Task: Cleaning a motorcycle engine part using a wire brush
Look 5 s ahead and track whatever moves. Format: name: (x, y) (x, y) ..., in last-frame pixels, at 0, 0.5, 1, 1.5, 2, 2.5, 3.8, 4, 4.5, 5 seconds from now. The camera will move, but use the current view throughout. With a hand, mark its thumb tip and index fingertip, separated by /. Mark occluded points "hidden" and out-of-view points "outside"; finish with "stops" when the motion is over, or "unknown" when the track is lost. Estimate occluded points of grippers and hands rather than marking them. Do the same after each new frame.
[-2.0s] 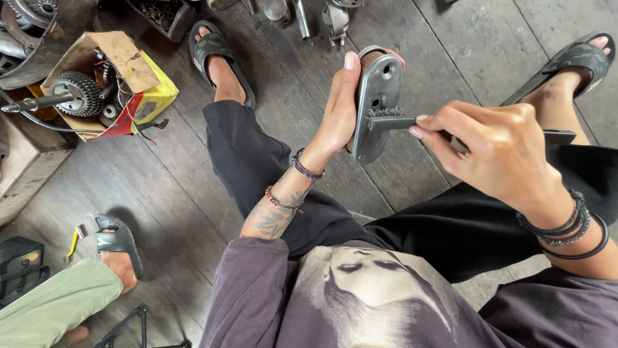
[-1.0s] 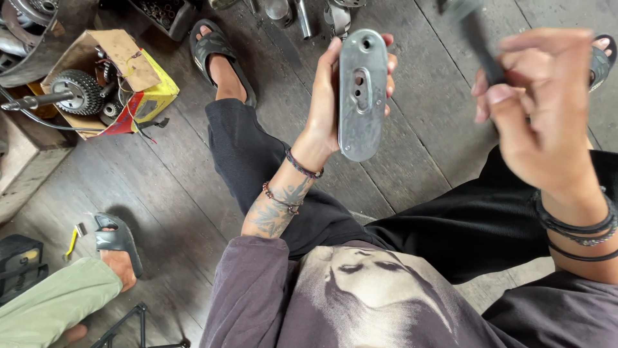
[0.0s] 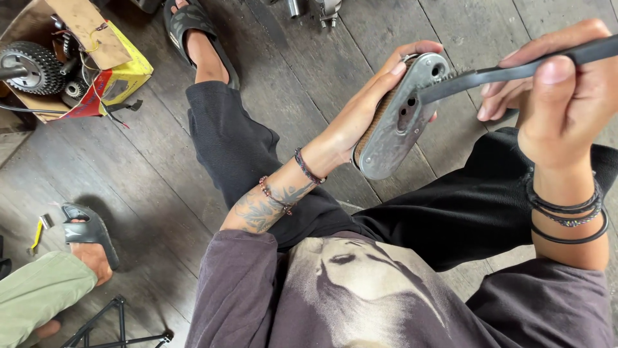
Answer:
oval metal air filter: (399, 116) (401, 121) (402, 121) (403, 125) (407, 128) (402, 171) (404, 184) (401, 189) (409, 205) (411, 187)
black wire brush: (526, 71) (510, 91) (508, 86) (508, 102) (516, 121) (496, 165) (494, 208) (491, 214) (496, 250) (493, 237)
left hand: (407, 64)/(438, 53) (405, 70)/(433, 60) (406, 70)/(432, 62) (402, 73)/(424, 65) (393, 79)/(418, 68) (388, 127)/(410, 117) (386, 144)/(407, 131) (385, 148)/(406, 136) (391, 166)/(413, 150) (395, 146)/(418, 132)
right hand: (558, 55)/(522, 59) (526, 75)/(504, 80) (521, 66)/(495, 75) (520, 86)/(497, 89) (535, 110)/(500, 105) (515, 156)/(476, 148) (523, 209)/(506, 194) (518, 217)/(496, 195) (523, 262)/(498, 231) (502, 236)/(482, 212)

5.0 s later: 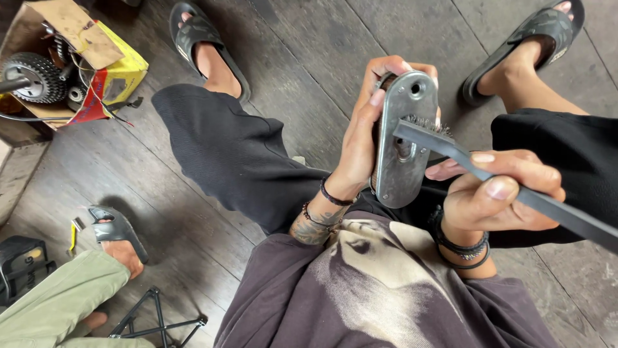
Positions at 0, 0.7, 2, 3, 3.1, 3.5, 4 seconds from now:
oval metal air filter: (405, 139) (385, 137) (393, 137) (403, 138) (403, 141) stops
black wire brush: (502, 184) (502, 176) (456, 206) (463, 205) (463, 206) (474, 212) (475, 205)
left hand: (381, 93)/(408, 76) (359, 92)/(385, 78) (368, 99)/(391, 80) (377, 98)/(401, 83) (377, 101)/(401, 87) stops
right hand: (510, 179)/(490, 159) (522, 171)/(509, 165) (439, 178)/(447, 188) (442, 175)/(445, 183) (444, 183)/(446, 187) (449, 190)/(453, 199) (441, 183)/(453, 184)

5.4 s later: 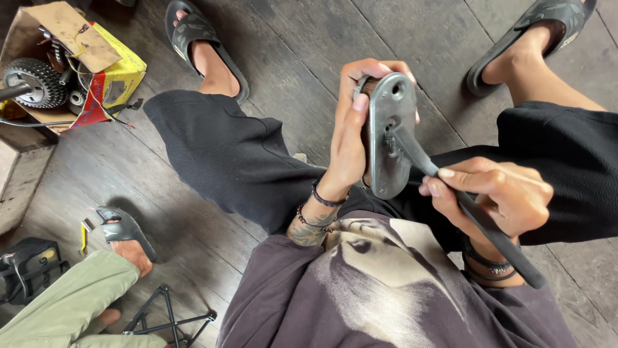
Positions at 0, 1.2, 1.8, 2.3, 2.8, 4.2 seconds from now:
oval metal air filter: (390, 135) (397, 69) (367, 26) (385, 26) (365, 21) (394, 29)
black wire brush: (463, 201) outside (535, 104) (539, 89) hidden (535, 34)
left hand: (363, 97)/(385, 76) outside outside outside outside outside
right hand: (428, 171)/(442, 180) outside (504, 114)/(497, 81) (553, 95)/(524, 65) unknown

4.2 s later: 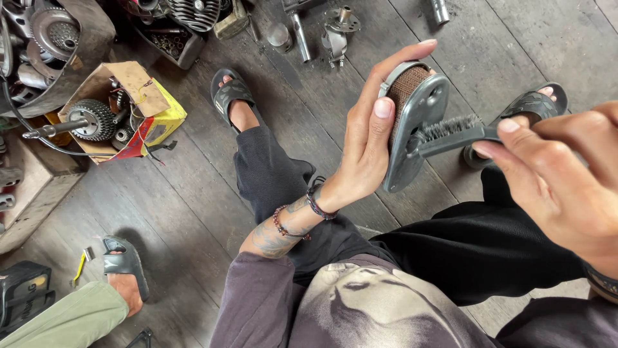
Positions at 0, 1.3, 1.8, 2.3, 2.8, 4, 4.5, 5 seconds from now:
oval metal air filter: (413, 126) (418, 131) (404, 125) (397, 127) (394, 129) (407, 135) (406, 129) (411, 133)
black wire brush: (507, 136) (510, 136) (506, 139) (496, 149) (498, 156) (495, 155) (500, 151) (501, 151)
left hand: (384, 104)/(422, 53) (382, 110)/(416, 59) (370, 113)/(398, 57) (359, 121)/(380, 61) (357, 115)/(388, 62) (370, 119)/(404, 67) (373, 113)/(402, 62) (377, 114)/(409, 63)
right hand: (484, 141)/(511, 121) (480, 138)/(510, 122) (473, 142)/(504, 127) (460, 146)/(489, 134) (451, 150)/(475, 142) (460, 154)/(489, 141) (470, 146)/(496, 141) (469, 150)/(499, 146)

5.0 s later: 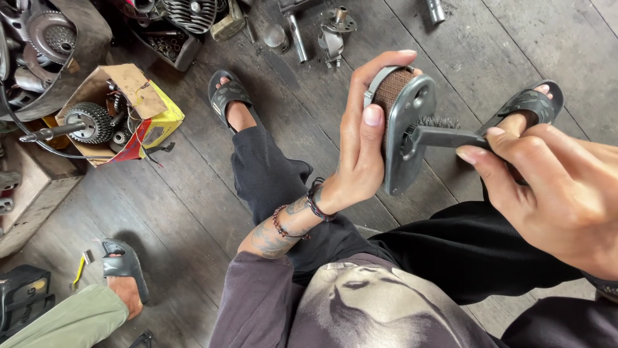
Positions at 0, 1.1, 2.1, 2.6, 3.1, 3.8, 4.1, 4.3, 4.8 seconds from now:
oval metal air filter: (406, 130) (406, 132) (414, 135) (399, 131) (395, 129) (399, 134) (399, 134) (407, 141) (409, 144)
black wire brush: (497, 146) (499, 149) (491, 152) (495, 136) (492, 135) (480, 150) (483, 139) (479, 150) (496, 139)
left hand: (371, 111)/(403, 59) (372, 100)/(410, 62) (387, 108)/(420, 71) (363, 95)/(408, 60) (355, 95)/(401, 58) (365, 95)/(415, 64) (370, 93)/(417, 68) (384, 94)/(430, 76) (388, 97)/(434, 81)
right hand: (465, 146)/(495, 142) (465, 153)/(492, 146) (465, 148)/(482, 136) (462, 148)/(477, 123) (454, 149)/(470, 125) (441, 164)/(457, 144) (448, 158)/(462, 132) (441, 168)/(456, 147) (459, 155)/(480, 135)

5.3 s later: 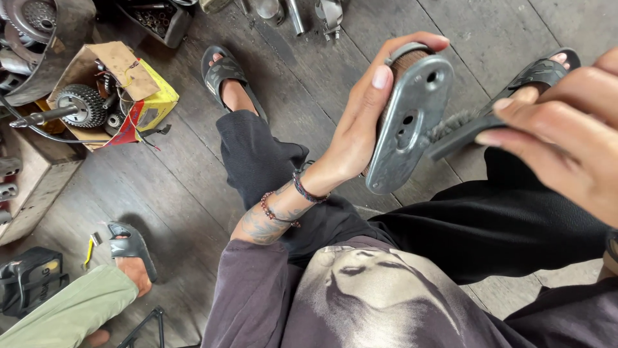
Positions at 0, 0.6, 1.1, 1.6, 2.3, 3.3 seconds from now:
oval metal air filter: (409, 121) (418, 134) (418, 128) (410, 126) (415, 127) (401, 118)
black wire brush: (517, 120) (517, 114) (502, 143) (489, 156) stops
left hand: (385, 73)/(439, 48) (401, 86)/(454, 66) (392, 86)/(440, 55) (384, 83)/(436, 53) (390, 85)/(442, 55) (362, 96)/(406, 43)
right hand: (471, 146)/(489, 117) (490, 131)/(511, 95) (470, 146)/(500, 125) (452, 159)/(480, 140) (459, 158)/(484, 141) (456, 159)/(487, 138)

